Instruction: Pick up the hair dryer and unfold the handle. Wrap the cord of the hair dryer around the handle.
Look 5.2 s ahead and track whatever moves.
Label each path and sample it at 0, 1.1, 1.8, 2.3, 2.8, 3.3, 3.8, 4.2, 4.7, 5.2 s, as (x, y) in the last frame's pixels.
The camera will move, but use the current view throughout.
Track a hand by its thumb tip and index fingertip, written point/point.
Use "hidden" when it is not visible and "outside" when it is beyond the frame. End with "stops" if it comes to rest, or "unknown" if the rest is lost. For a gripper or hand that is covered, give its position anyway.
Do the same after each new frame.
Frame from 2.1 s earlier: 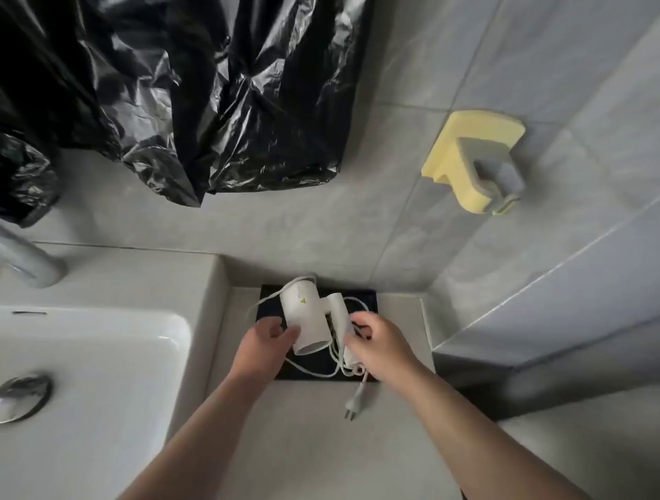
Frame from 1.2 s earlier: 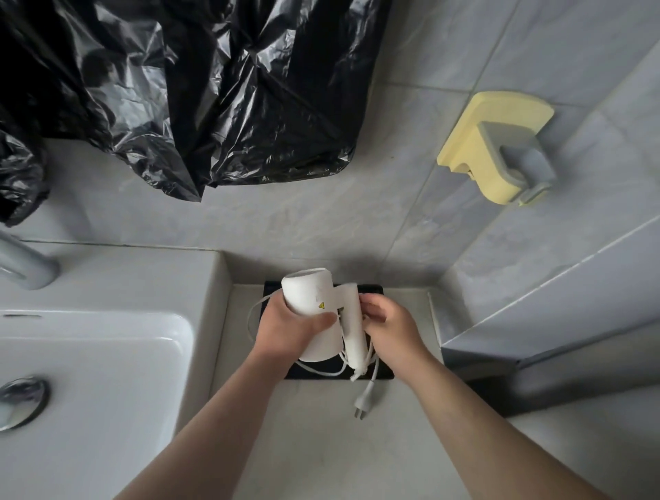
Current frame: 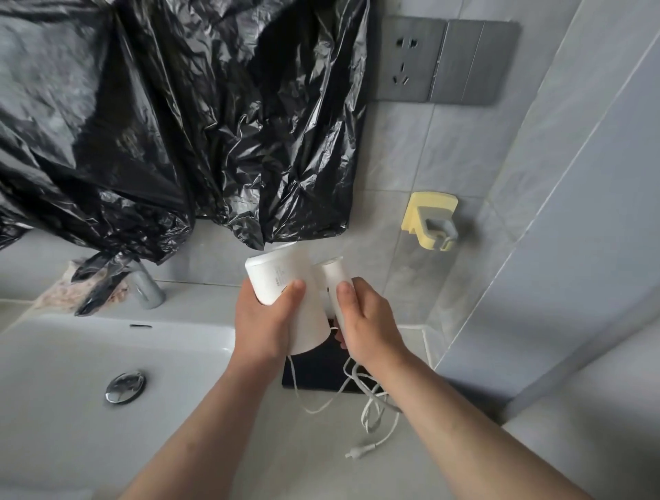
white folding hair dryer with cord: (304, 301) (284, 295) (291, 315) (357, 358) (351, 403) (279, 348) (286, 373) (325, 401) outside outside
left hand: (306, 284)/(300, 277) (276, 286)/(271, 268) (263, 303)/(290, 305) (318, 323)/(337, 348) (324, 269)/(337, 228) (169, 211)/(152, 166) (170, 266)/(156, 235) (251, 396)/(260, 354) outside/(252, 497) outside
right hand: (340, 279)/(339, 302) (367, 299)/(369, 296) (401, 276)/(381, 277) (375, 265)/(373, 258) (319, 299)/(309, 248) (312, 298)/(316, 302) (330, 353)/(337, 385) (341, 394)/(342, 406) outside outside

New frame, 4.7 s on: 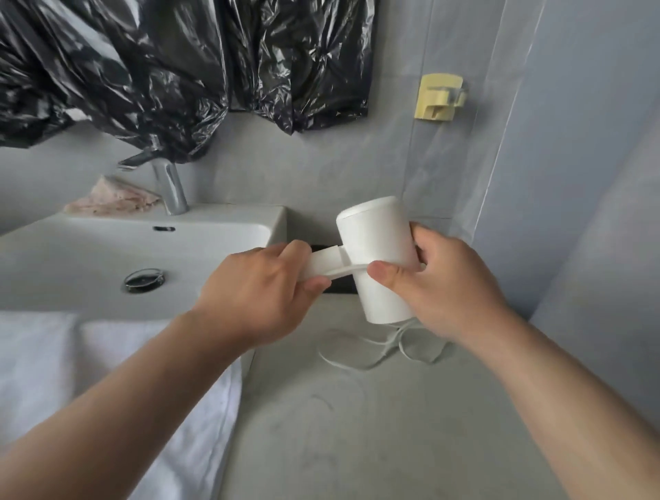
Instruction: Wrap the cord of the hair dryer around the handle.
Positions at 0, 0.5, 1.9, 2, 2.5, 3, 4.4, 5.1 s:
white folding hair dryer with cord: (363, 259) (394, 322) (310, 332) (323, 333) (368, 372) (401, 406) (391, 346) (397, 355)
left hand: (325, 276)/(297, 267) (347, 348)/(286, 338) (327, 362)/(329, 453) (332, 366)/(336, 466) (344, 406)/outside (375, 445)/outside (370, 440)/(331, 436) (390, 469)/(386, 466)
right hand: (370, 266)/(382, 250) (421, 357)/(422, 286) (444, 367)/(486, 425) (441, 361)/(464, 406) (406, 358)/(383, 416) (422, 437)/(354, 375) (408, 393)/(397, 379) (418, 385)/(418, 359)

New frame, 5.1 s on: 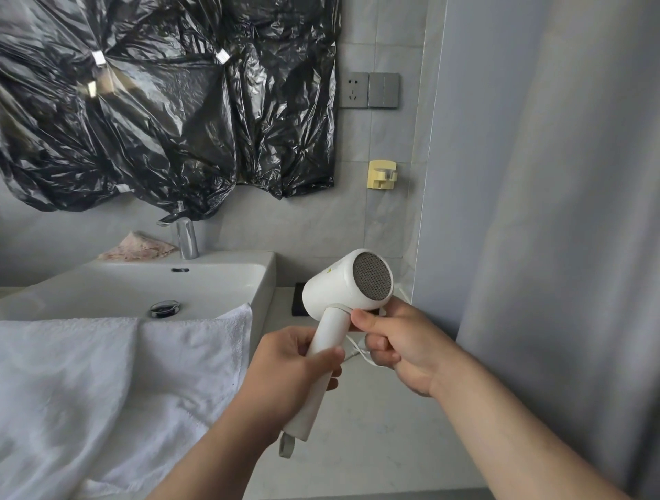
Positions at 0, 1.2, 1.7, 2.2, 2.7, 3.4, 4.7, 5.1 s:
white folding hair dryer with cord: (340, 301) (354, 299) (360, 298) (349, 285) (350, 284) (358, 282) (334, 303) (330, 292)
left hand: (337, 350)/(336, 350) (339, 341)/(318, 335) (328, 385)/(319, 354) (335, 339)/(317, 336) (351, 349)/(340, 352) (364, 351)/(372, 350) (320, 324)/(337, 353) (317, 312)/(347, 347)
right hand: (352, 318)/(352, 306) (353, 311)/(356, 290) (351, 312)/(352, 306) (352, 311)/(372, 292) (353, 305)/(351, 304) (363, 303)/(352, 306) (348, 321)/(345, 323) (348, 309)/(346, 314)

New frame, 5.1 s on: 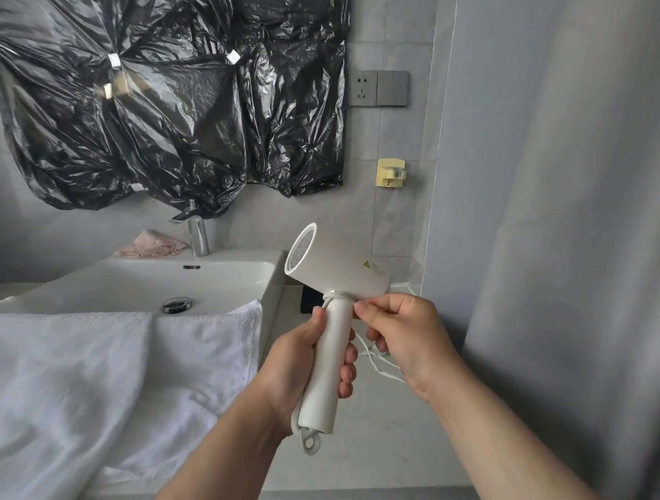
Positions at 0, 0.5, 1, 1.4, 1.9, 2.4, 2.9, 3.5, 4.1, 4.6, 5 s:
white folding hair dryer with cord: (339, 288) (349, 293) (340, 314) (342, 305) (333, 310) (335, 303) (306, 270) (319, 286) (319, 290) (322, 283) (317, 287)
left hand: (326, 307)/(356, 342) (338, 316)/(377, 353) (268, 307)/(256, 293) (356, 334)/(327, 237) (354, 336)/(319, 250) (349, 313)/(313, 257) (328, 267)/(271, 236) (338, 299)/(290, 226) (345, 318)/(290, 227) (345, 311)/(304, 216) (328, 318)/(297, 216)
right hand: (358, 305)/(355, 309) (358, 309)/(343, 334) (353, 328)/(346, 315) (355, 321)/(350, 310) (360, 312)/(337, 304) (359, 285)/(358, 294) (326, 313)/(339, 339) (336, 308)/(336, 291) (333, 298)/(342, 296) (331, 305)/(366, 302) (342, 286)/(348, 287)

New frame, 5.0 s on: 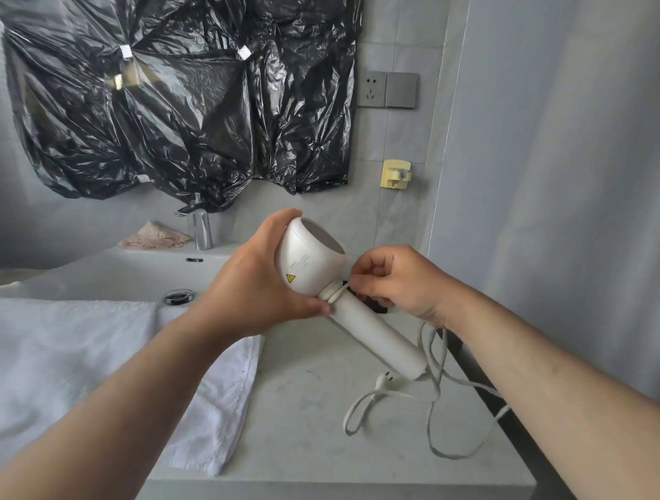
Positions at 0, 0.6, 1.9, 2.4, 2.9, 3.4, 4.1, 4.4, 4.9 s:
white folding hair dryer with cord: (322, 283) (315, 257) (322, 267) (321, 273) (317, 273) (322, 274) (316, 261) (308, 252) (278, 222)
left hand: (331, 314)/(305, 213) (329, 268)/(289, 222) (332, 299)/(293, 190) (345, 314)/(293, 200) (344, 311)/(288, 210) (331, 313)/(309, 200) (336, 296)/(292, 199) (329, 270)/(281, 210) (302, 226)/(235, 188)
right hand: (346, 283)/(352, 285) (341, 277)/(344, 261) (331, 286)/(348, 271) (330, 293)/(346, 286) (339, 283)/(344, 283) (334, 291)/(362, 294) (360, 265)/(352, 255) (332, 270)/(326, 268) (341, 292)/(339, 303)

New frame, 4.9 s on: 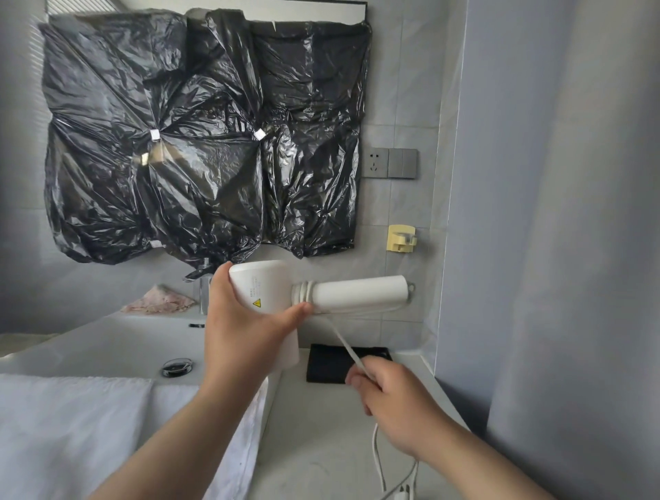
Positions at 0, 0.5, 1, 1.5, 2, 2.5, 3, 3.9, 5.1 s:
white folding hair dryer with cord: (287, 298) (297, 303) (318, 312) (320, 319) (322, 333) (326, 350) (329, 360) (331, 364) (313, 343)
left hand: (311, 303)/(246, 264) (322, 311)/(254, 256) (341, 336)/(282, 251) (346, 355)/(282, 252) (352, 370)/(284, 255) (355, 409)/(288, 260) (362, 407)/(302, 278) (361, 381)/(313, 298) (329, 326)/(280, 306)
right hand: (352, 374)/(350, 387) (340, 382)/(341, 339) (344, 339)/(348, 349) (352, 349)/(348, 360) (347, 364)/(344, 371) (351, 370)/(361, 367) (351, 384)/(360, 383) (369, 370)/(355, 368) (349, 385)/(338, 407)

